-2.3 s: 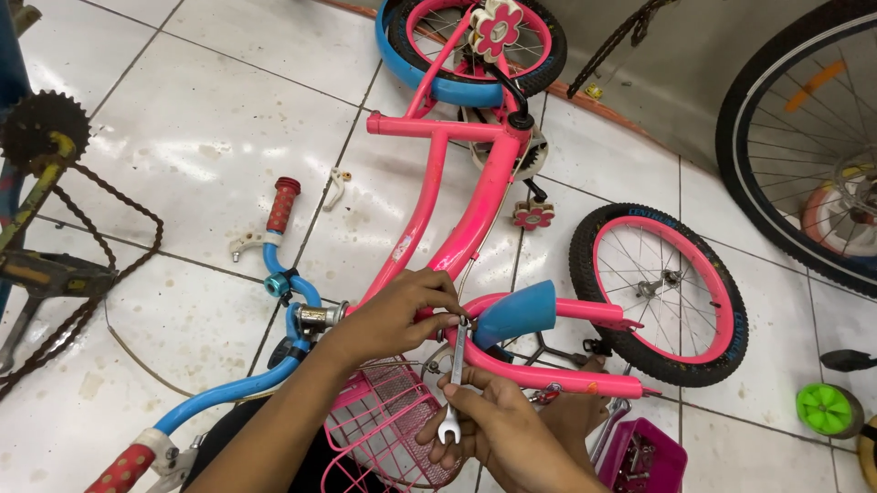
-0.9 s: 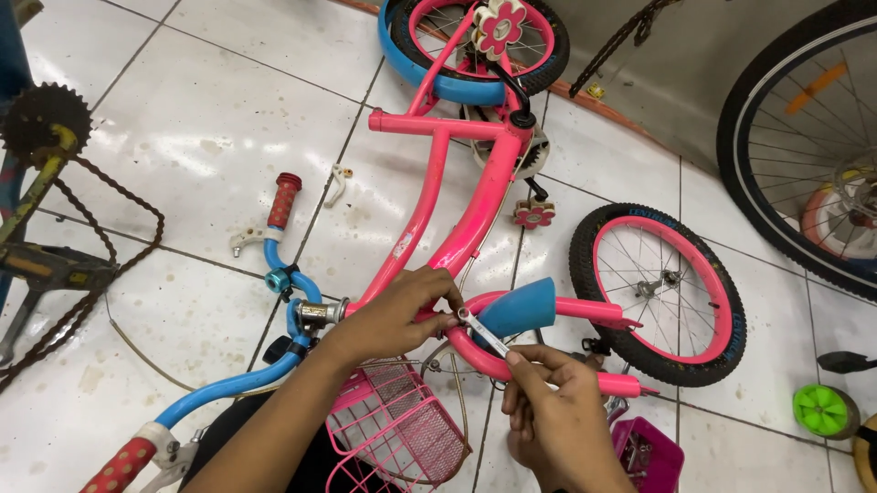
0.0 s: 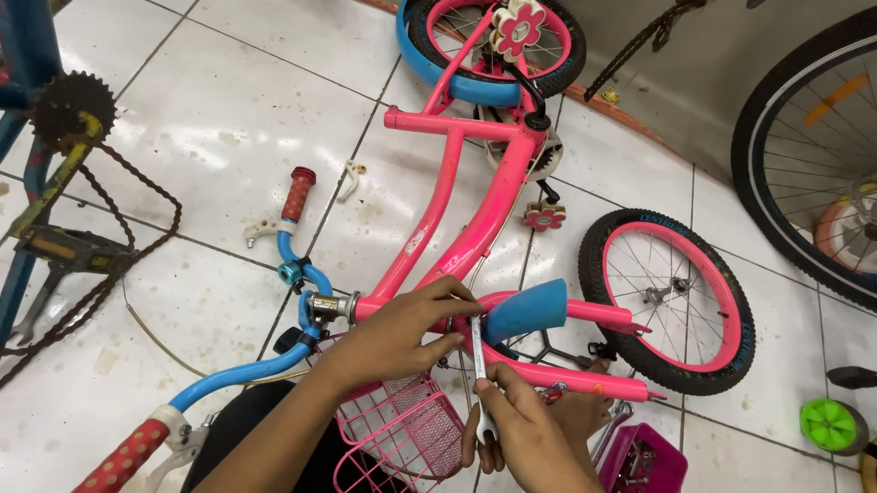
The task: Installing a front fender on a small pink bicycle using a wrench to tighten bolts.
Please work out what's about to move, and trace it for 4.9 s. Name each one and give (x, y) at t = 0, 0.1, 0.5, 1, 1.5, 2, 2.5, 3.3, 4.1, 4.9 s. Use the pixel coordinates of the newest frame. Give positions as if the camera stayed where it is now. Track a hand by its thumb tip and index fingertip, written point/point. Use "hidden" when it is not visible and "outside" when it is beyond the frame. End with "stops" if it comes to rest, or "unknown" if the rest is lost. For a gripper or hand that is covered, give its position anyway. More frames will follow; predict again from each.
silver combination wrench: (481, 375) (478, 376) (467, 379) (465, 379) (450, 375) (455, 376) (516, 363) (478, 382) (453, 378) (521, 362)
left hand: (464, 337)/(487, 311) (462, 335)/(482, 313) (470, 318)/(477, 317) (465, 320)/(476, 318) (461, 314)/(475, 318) (464, 317)/(470, 316) (465, 317)/(478, 312) (458, 338)/(483, 313) (468, 334)/(473, 318) (469, 333)/(474, 316)
right hand: (478, 383)/(468, 377) (476, 383)/(467, 375) (464, 381)/(450, 381) (451, 390)/(434, 382) (436, 375)/(425, 398) (442, 377)/(428, 377) (518, 358)/(515, 391) (474, 384)/(470, 394) (440, 383)/(434, 385) (531, 356)/(519, 352)

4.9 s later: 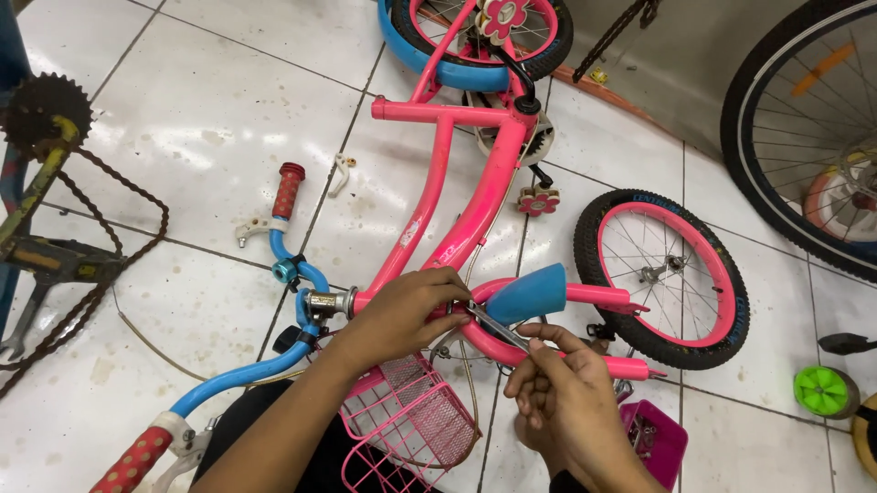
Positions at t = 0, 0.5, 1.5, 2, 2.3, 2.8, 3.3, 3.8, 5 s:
silver combination wrench: (522, 345) (488, 355) (466, 368) (469, 368) (476, 366) (515, 350) (507, 350) (473, 368) (520, 341)
right hand: (532, 339)/(520, 336) (489, 378)/(471, 387) (449, 387)/(441, 389) (454, 399)/(452, 385) (467, 379)/(465, 380) (518, 359)/(528, 356) (513, 364)/(512, 371) (469, 404)/(460, 393) (530, 350)/(517, 356)

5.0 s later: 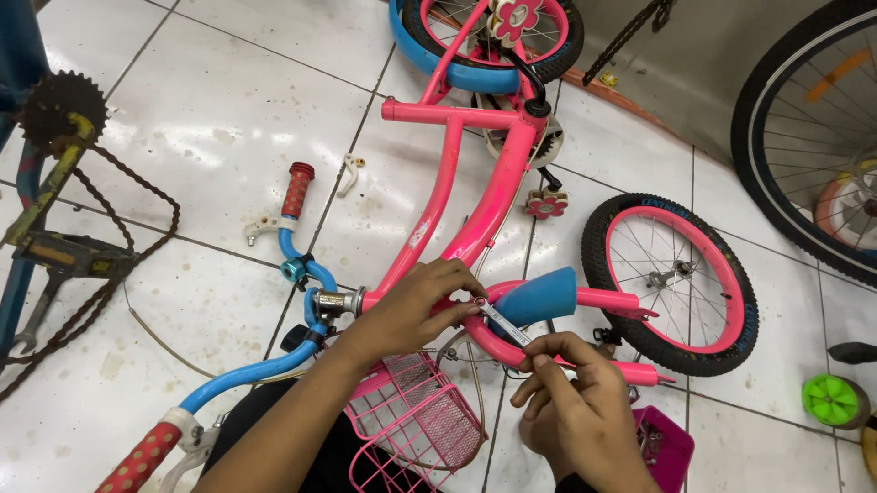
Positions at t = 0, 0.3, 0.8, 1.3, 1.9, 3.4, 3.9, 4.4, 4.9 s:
silver combination wrench: (529, 345) (481, 375) (473, 370) (472, 367) (527, 347) (473, 370) (465, 365) (451, 360) (512, 352)
right hand: (539, 354)/(525, 361) (473, 404)/(460, 393) (464, 394)/(455, 381) (460, 388)/(461, 380) (536, 354)/(526, 358) (462, 393)/(456, 386) (451, 381)/(446, 370) (440, 377)/(435, 362) (504, 358)/(508, 355)

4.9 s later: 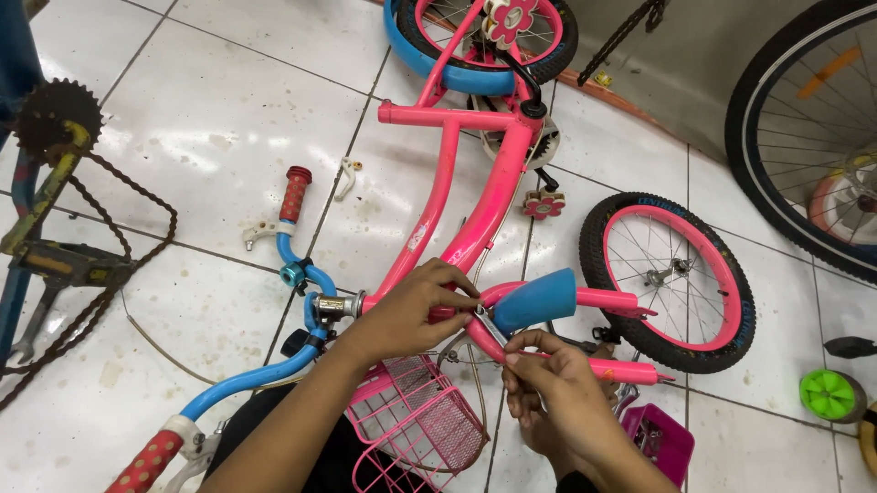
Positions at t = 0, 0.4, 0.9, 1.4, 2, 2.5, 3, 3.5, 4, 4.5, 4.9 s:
silver combination wrench: (514, 352) (512, 348) (481, 371) (475, 371) (507, 358) (526, 346) (483, 374) (473, 370) (490, 369) (519, 346) (490, 368)
left hand: (471, 319)/(485, 309) (477, 312)/(484, 300) (477, 325)/(490, 303) (477, 317)/(486, 305) (473, 310)/(481, 307) (478, 312)/(491, 284) (479, 318)/(488, 308) (476, 319)/(486, 311) (477, 317)/(487, 311) (479, 313)/(487, 310) (476, 315)/(489, 300)
right hand: (506, 358)/(509, 355) (513, 361)/(499, 356) (475, 372)/(466, 372) (471, 366)/(461, 362) (499, 358)/(500, 348) (530, 349)/(532, 344) (479, 376)/(461, 370) (465, 372)/(453, 364) (484, 370)/(476, 365) (526, 352)/(520, 359) (489, 378)/(466, 375)

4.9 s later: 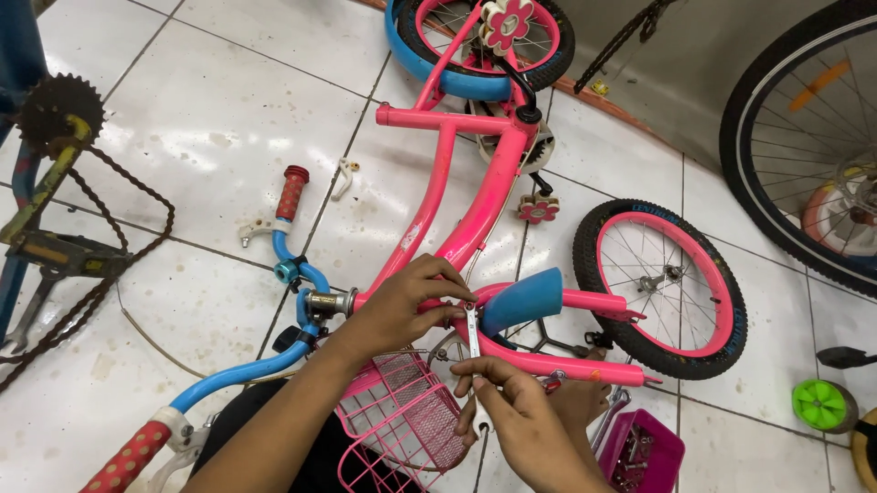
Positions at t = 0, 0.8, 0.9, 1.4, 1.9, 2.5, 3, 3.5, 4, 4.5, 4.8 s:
silver combination wrench: (477, 367) (458, 365) (464, 365) (442, 363) (438, 360) (457, 363) (443, 366) (492, 363) (520, 338) (518, 344) (517, 346)
left hand: (463, 314)/(477, 299) (464, 315)/(472, 314) (466, 314)/(468, 318) (470, 315)/(475, 316) (459, 306)/(477, 305) (463, 307)/(476, 306) (467, 315)/(475, 310) (463, 314)/(474, 308) (467, 315)/(477, 304) (466, 316)/(485, 284) (466, 319)/(487, 278)
right hand: (475, 376)/(453, 373) (448, 370)/(441, 366) (457, 369)/(451, 363) (431, 365)/(429, 362) (428, 357)/(427, 358) (449, 364)/(442, 360) (434, 364)/(433, 360) (480, 363)/(485, 357) (523, 341)/(534, 350) stops

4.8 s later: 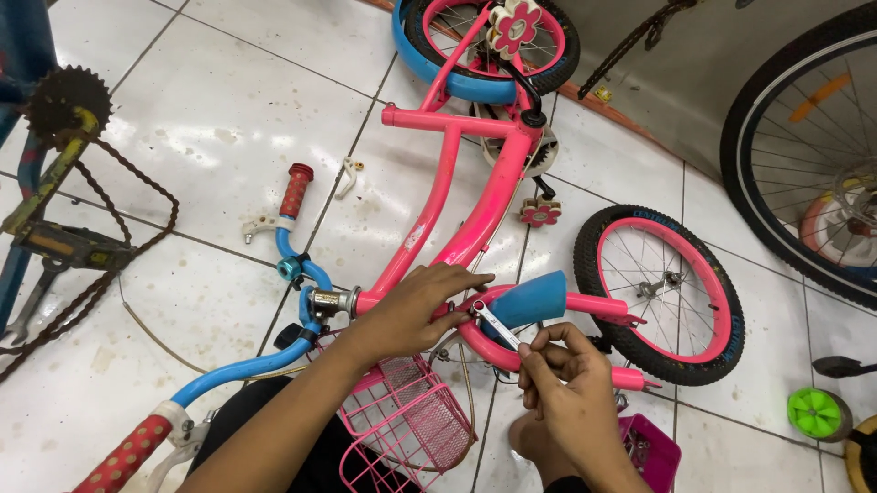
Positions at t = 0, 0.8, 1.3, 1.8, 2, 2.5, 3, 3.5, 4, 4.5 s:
left hand: (470, 320)/(492, 280) (472, 318)/(481, 296) (470, 315)/(493, 275) (471, 320)/(490, 283) (472, 317)/(486, 276) (467, 319)/(493, 272) (470, 318)/(485, 283) (473, 317)/(488, 274) (470, 319)/(495, 282) (469, 320)/(487, 284)

